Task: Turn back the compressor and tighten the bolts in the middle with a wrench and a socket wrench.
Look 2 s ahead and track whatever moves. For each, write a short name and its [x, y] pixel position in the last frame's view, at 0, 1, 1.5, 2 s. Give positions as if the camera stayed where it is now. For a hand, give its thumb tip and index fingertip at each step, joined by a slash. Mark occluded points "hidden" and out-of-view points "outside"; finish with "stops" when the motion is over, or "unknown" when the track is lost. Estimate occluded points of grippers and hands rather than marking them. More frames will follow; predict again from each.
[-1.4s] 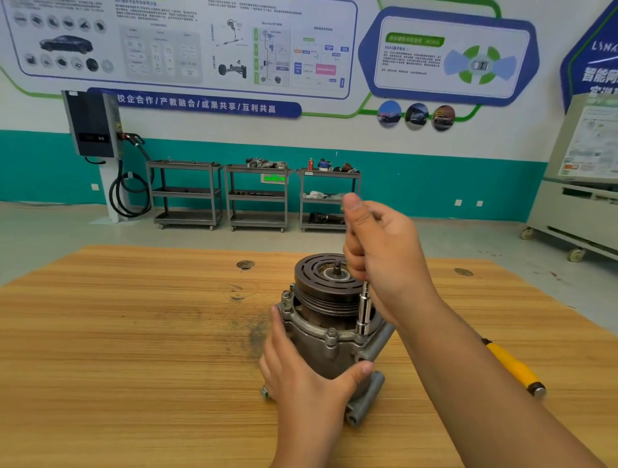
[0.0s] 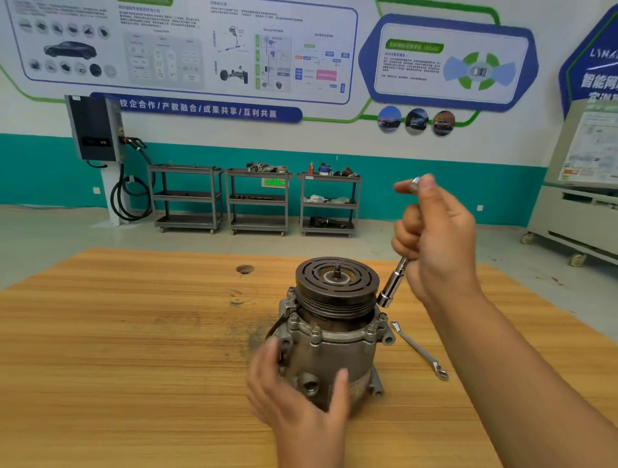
L-shaped socket wrench: [402, 264] [370, 319] [421, 321] [390, 359]
left hand: [350, 367]/[280, 326] [330, 370]/[274, 281] [341, 383]/[269, 314] [353, 387]/[266, 317]
right hand: [418, 179]/[393, 190] [368, 195]/[348, 211] [413, 284]/[411, 293] [383, 385]/[377, 360]

